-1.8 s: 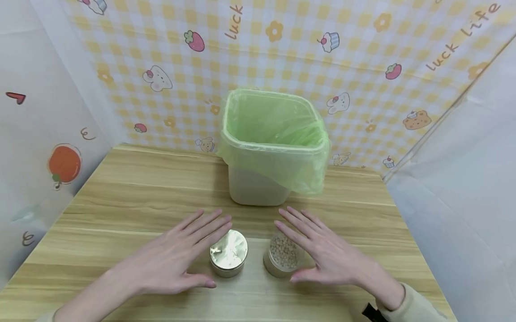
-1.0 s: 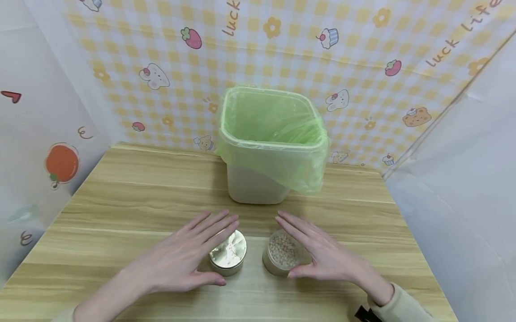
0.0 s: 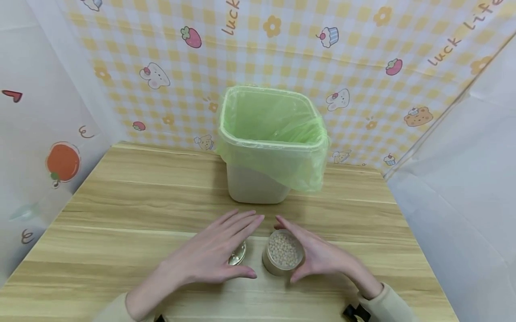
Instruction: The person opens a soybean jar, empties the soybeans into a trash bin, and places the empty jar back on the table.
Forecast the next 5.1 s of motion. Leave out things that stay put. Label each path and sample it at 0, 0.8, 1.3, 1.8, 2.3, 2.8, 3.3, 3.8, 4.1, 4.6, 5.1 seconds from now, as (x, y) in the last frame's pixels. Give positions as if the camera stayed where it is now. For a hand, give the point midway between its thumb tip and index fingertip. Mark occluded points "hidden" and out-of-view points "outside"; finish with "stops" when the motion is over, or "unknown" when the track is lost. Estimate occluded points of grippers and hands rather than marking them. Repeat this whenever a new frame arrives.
clear plastic jar: (281, 254) (281, 255) (279, 250) (275, 242) (272, 244) (268, 246) (267, 236) (270, 226) (272, 225) (270, 252) (268, 242)
translucent round plastic lid: (285, 249) (284, 249) (281, 243) (275, 238) (271, 240) (268, 244) (265, 233) (265, 222) (268, 220) (270, 244) (264, 238)
soybeans: (283, 251) (282, 252) (279, 245) (274, 241) (270, 242) (268, 246) (266, 235) (267, 224) (269, 222) (270, 245) (265, 240)
right hand: (282, 251) (280, 248) (279, 242) (273, 235) (271, 235) (269, 248) (265, 239) (264, 228) (266, 227) (269, 250) (263, 245)

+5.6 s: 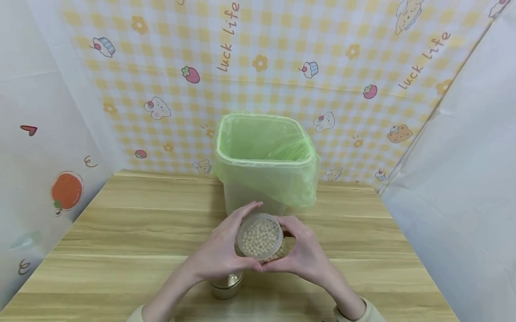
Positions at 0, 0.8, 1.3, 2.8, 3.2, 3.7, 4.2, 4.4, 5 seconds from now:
clear plastic jar: (263, 241) (261, 257) (261, 247) (273, 234) (288, 228) (300, 223) (313, 217) (318, 216) (325, 214)
translucent round plastic lid: (260, 237) (258, 251) (256, 242) (253, 230) (251, 229) (257, 233) (273, 251) (283, 260) (296, 280)
soybeans: (261, 240) (258, 253) (258, 244) (272, 231) (288, 225) (299, 219) (312, 214) (318, 211) (324, 209)
left hand: (260, 237) (259, 252) (262, 244) (259, 232) (257, 231) (259, 232) (275, 252) (284, 261) (294, 280)
right hand: (260, 248) (258, 262) (257, 251) (269, 238) (285, 231) (298, 224) (311, 219) (316, 217) (322, 215)

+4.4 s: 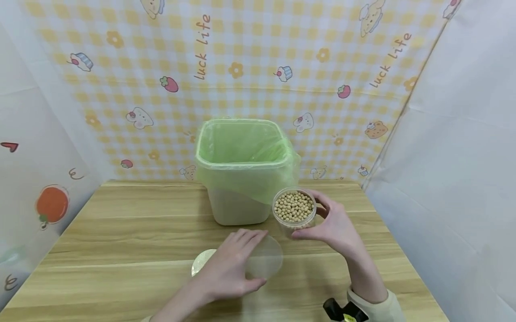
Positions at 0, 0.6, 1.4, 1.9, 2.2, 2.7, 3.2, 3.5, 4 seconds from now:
clear plastic jar: (293, 212) (300, 210) (301, 208) (303, 208) (303, 208) (301, 208) (300, 206) (299, 190) (296, 161)
translucent round plastic lid: (263, 257) (277, 275) (272, 283) (272, 284) stops
soybeans: (293, 207) (299, 205) (301, 204) (303, 204) (302, 203) (302, 204) (300, 201) (299, 186) (296, 157)
left hand: (264, 258) (277, 276) (273, 286) (272, 290) (275, 284) (262, 248) (231, 212) (219, 200) (200, 164)
right hand: (291, 214) (297, 211) (298, 210) (301, 210) (301, 209) (299, 209) (298, 205) (297, 190) (295, 158)

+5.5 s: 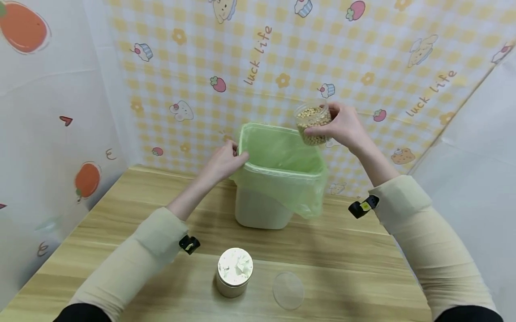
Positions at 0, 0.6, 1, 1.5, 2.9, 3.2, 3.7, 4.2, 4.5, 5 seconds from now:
clear plastic jar: (314, 123) (302, 121) stops
soybeans: (314, 124) (301, 123) (298, 124) stops
right hand: (307, 121) (297, 121) (296, 124) (296, 121) stops

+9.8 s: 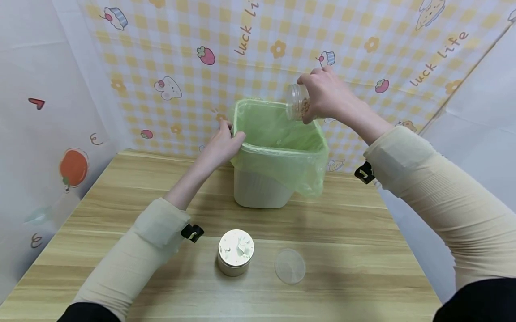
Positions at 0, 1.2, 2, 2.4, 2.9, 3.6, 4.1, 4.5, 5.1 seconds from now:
clear plastic jar: (302, 102) (303, 101) (302, 100) (299, 101) (299, 100) (296, 104) (294, 109) (297, 103) (320, 103)
soybeans: (304, 109) (293, 115) hidden hidden hidden hidden hidden hidden hidden
right hand: (299, 101) (300, 100) (300, 100) (299, 100) (300, 99) (293, 89) (291, 92) (295, 89) (317, 103)

